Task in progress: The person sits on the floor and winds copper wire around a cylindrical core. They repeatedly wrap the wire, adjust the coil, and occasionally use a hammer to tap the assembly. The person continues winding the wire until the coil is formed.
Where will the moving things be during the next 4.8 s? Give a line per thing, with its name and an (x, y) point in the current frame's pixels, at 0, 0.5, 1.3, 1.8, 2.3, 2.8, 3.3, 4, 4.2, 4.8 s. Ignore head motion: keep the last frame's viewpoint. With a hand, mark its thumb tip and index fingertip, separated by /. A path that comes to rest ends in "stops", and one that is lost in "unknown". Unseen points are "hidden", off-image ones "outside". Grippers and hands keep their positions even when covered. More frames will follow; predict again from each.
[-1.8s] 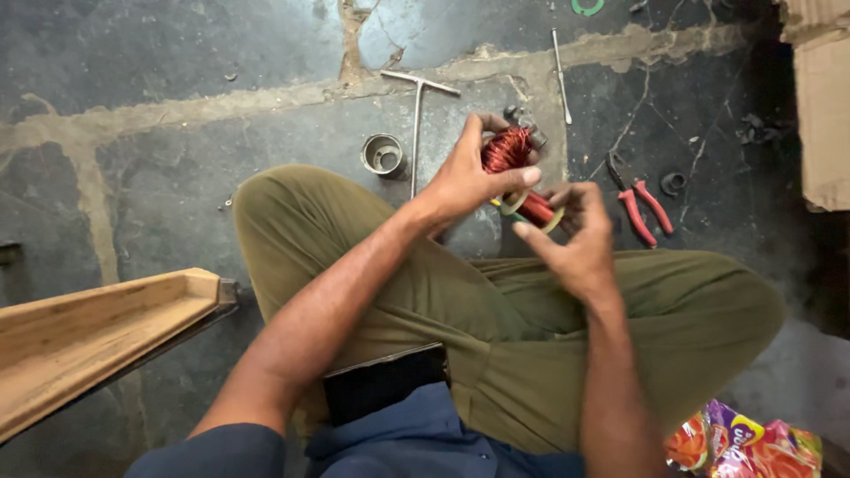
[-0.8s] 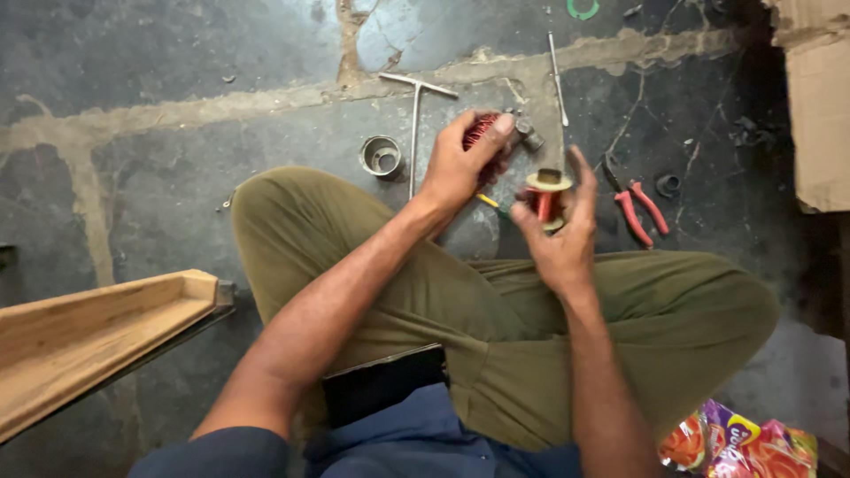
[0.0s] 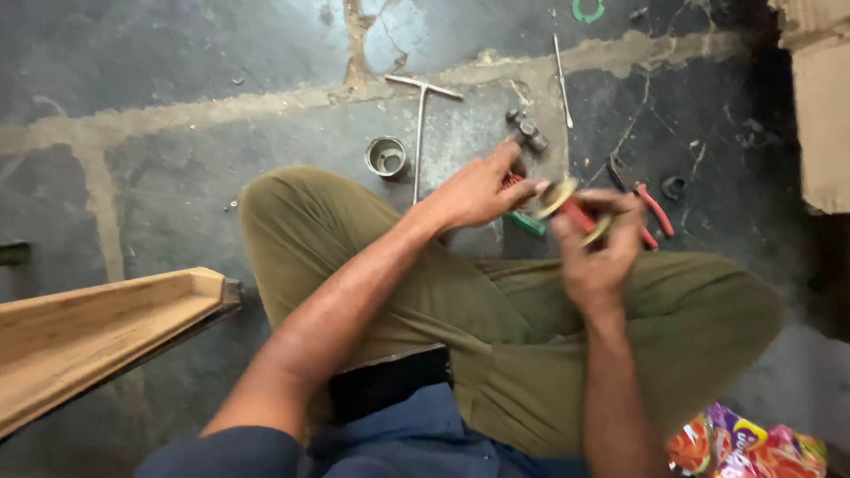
bundle of copper wire: (513, 183) (534, 246) (537, 259) (535, 205) (536, 244) (516, 183) (515, 183) (528, 229) (531, 223) (522, 197)
cream flanged bobbin with copper winding: (575, 215) (622, 189) (573, 226) (577, 205) (605, 222) (503, 237) (516, 212) (560, 201) (566, 204) (518, 222)
left hand: (543, 182)/(521, 179) (543, 273)/(547, 213) (549, 227)/(533, 226) (510, 152)/(510, 175) (535, 204)/(525, 197) (499, 142)/(500, 143) (491, 133)/(503, 157) (527, 174)/(523, 191) (527, 166)/(531, 175) (511, 139)/(525, 187)
right hand: (556, 216)/(586, 198) (615, 187)/(633, 180) (594, 225)/(593, 208) (580, 183)/(585, 189) (649, 210)/(617, 214) (519, 227)/(518, 219) (545, 199)/(544, 203) (593, 183)/(586, 189) (594, 193)/(594, 190) (518, 233)/(557, 193)

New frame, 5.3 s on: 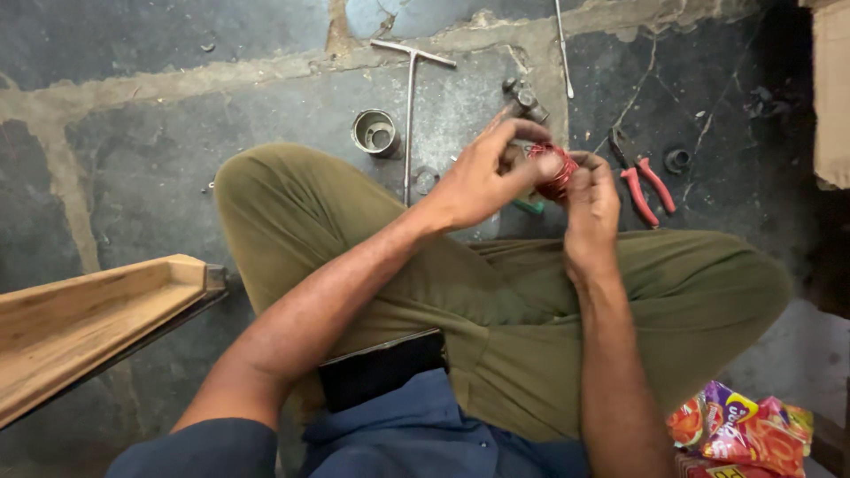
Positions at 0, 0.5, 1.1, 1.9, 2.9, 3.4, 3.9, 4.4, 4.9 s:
bundle of copper wire: (552, 171) (573, 166) (606, 157) (524, 212) (628, 154) (610, 166) (602, 173) (602, 152) (604, 168)
cream flanged bobbin with copper winding: (515, 159) (535, 165) (518, 173) (508, 116) (540, 142) (539, 181) (535, 189) (540, 178) (526, 156)
left hand: (549, 174)/(537, 141) (551, 203)/(561, 128) (511, 191)/(507, 163) (521, 125)/(518, 104) (553, 147)/(562, 146) (554, 205)/(551, 161) (544, 211)/(543, 169) (564, 208)/(566, 172) (546, 183)/(540, 160)
right hand: (580, 166)/(566, 152) (588, 178)/(569, 148) (590, 146)/(603, 143) (546, 182)/(524, 194) (672, 157)/(622, 150) (590, 163)/(629, 140) (587, 161)/(604, 145) (611, 162)/(608, 127) (595, 157)/(607, 147)

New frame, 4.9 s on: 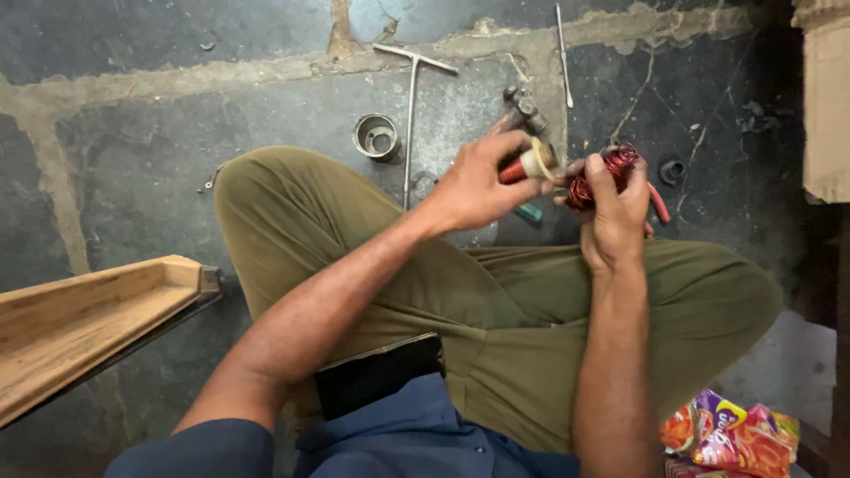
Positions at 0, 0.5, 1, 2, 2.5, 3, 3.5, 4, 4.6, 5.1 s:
bundle of copper wire: (602, 178) (575, 169) (583, 172) (592, 171) (572, 174) (585, 170) (565, 178) (590, 169) (571, 191) (572, 164)
cream flanged bobbin with copper winding: (526, 165) (510, 142) (536, 191) (536, 185) (505, 134) (531, 192) (499, 137) (544, 180) (513, 143) (526, 150)
left hand: (546, 192)/(540, 168) (537, 166)/(531, 152) (548, 211)/(543, 178) (560, 208)/(554, 194) (521, 150)/(512, 132) (543, 215)/(541, 193) (535, 153)/(506, 118) (557, 199)/(562, 158) (531, 160)/(525, 111) (546, 173)/(548, 131)
right hand: (593, 166)/(604, 157) (581, 167)/(577, 149) (552, 169)/(581, 148) (553, 158)/(590, 153) (583, 171)/(572, 155) (559, 154)/(570, 158) (586, 171)/(570, 156) (566, 153)/(598, 151) (580, 172)/(571, 163) (561, 149)/(564, 140)

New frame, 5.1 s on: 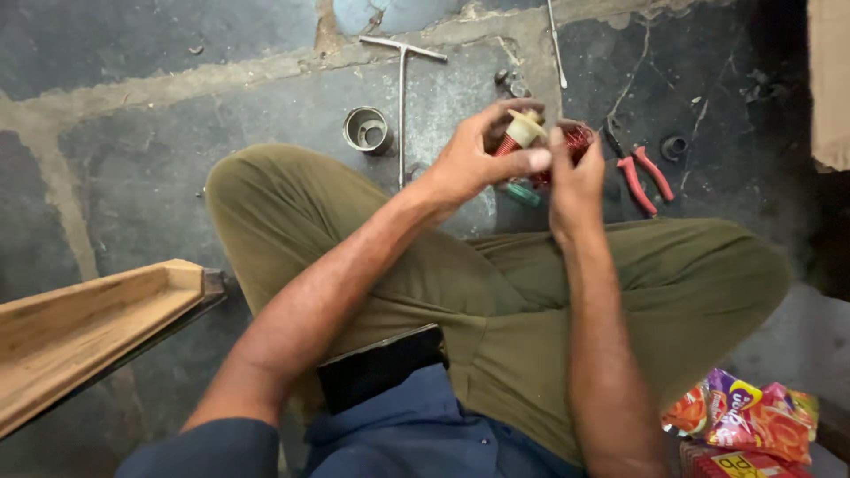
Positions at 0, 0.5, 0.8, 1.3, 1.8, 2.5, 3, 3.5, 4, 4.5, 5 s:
bundle of copper wire: (568, 146) (565, 170) (582, 147) (565, 170) (582, 148) (574, 171) (556, 166) (578, 162) (565, 172) (569, 148) (592, 152)
cream flanged bobbin with copper winding: (518, 134) (500, 132) (536, 174) (489, 113) (531, 167) (527, 152) (492, 112) (531, 161) (517, 121) (543, 196) (510, 141)
left hand: (539, 156)/(541, 113) (512, 134)/(507, 109) (555, 201)/(559, 165) (506, 126)/(497, 91) (544, 185)/(548, 151) (548, 177)/(537, 151) (511, 131)/(492, 106) (546, 176)/(522, 140) (529, 137)/(518, 114) (568, 220)/(566, 204) (532, 150)/(520, 126)
right hand: (556, 131)/(559, 122) (544, 164)/(541, 157) (549, 141)/(571, 137) (578, 150)/(566, 141) (550, 131)/(584, 131) (559, 143)/(572, 148) (568, 156)/(552, 143) (551, 140)/(565, 144) (573, 161)/(559, 138) (547, 143)/(557, 149) (564, 132)/(592, 130)

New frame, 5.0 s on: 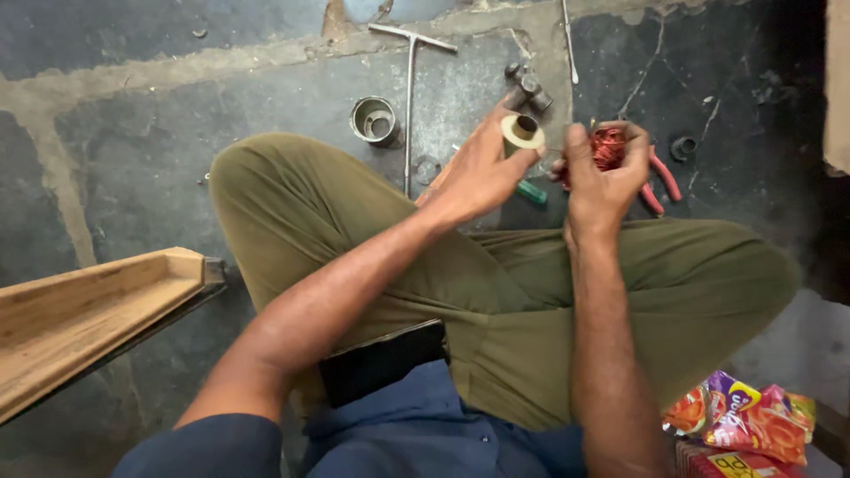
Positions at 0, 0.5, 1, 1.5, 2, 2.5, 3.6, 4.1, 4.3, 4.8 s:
bundle of copper wire: (602, 150) (582, 155) (576, 170) (573, 149) (582, 147) (584, 153) (577, 160) (606, 139) (583, 150) (589, 157)
cream flanged bobbin with copper winding: (519, 137) (522, 147) (521, 141) (498, 104) (532, 170) (496, 109) (512, 127) (544, 168) (516, 118) (529, 151)
left hand: (542, 146)/(530, 121) (555, 159)/(545, 141) (557, 159)/(536, 166) (519, 119)/(509, 97) (578, 199)/(558, 204) (524, 113)/(519, 117) (538, 134)/(514, 116) (571, 197)/(563, 180) (538, 137)/(522, 110) (555, 179)/(542, 146)
right hand: (575, 129)/(603, 127) (592, 119)/(590, 122) (564, 154)/(576, 150) (573, 144)/(578, 127) (546, 143)/(567, 141) (586, 142)/(575, 132) (557, 166)/(563, 148) (576, 124)/(619, 121) (592, 134)/(586, 122) (564, 148)/(582, 138)

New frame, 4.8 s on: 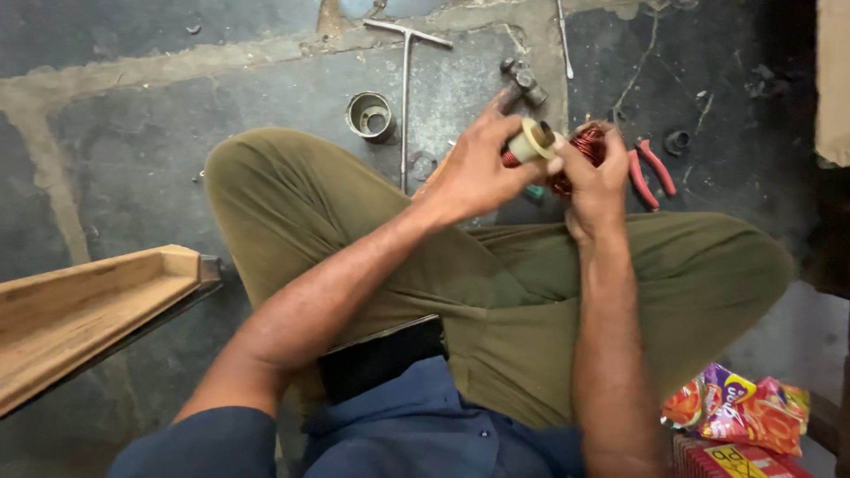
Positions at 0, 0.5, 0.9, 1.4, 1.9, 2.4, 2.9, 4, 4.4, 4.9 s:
bundle of copper wire: (584, 151) (581, 144) (582, 158) (563, 138) (583, 147) (563, 137) (574, 135) (582, 135) (566, 155) (589, 135)
cream flanged bobbin with copper winding: (525, 145) (525, 144) (526, 147) (497, 122) (518, 138) (495, 112) (532, 166) (534, 159) (499, 111) (538, 170)
left hand: (551, 173)/(538, 140) (556, 163)/(539, 154) (550, 164)/(522, 146) (529, 137)/(519, 129) (544, 165)/(531, 149) (521, 129)/(512, 112) (548, 186)/(540, 150) (563, 194)/(557, 156) (520, 123)/(509, 105) (566, 196)/(558, 195)
right hand: (560, 142)/(578, 133) (593, 119)/(590, 109) (566, 131)/(571, 141) (576, 142)/(569, 122) (563, 133)/(577, 130) (573, 137)/(573, 116) (535, 122)/(566, 127) (548, 116)/(583, 115) (545, 146)/(548, 139) (548, 120)/(593, 116)

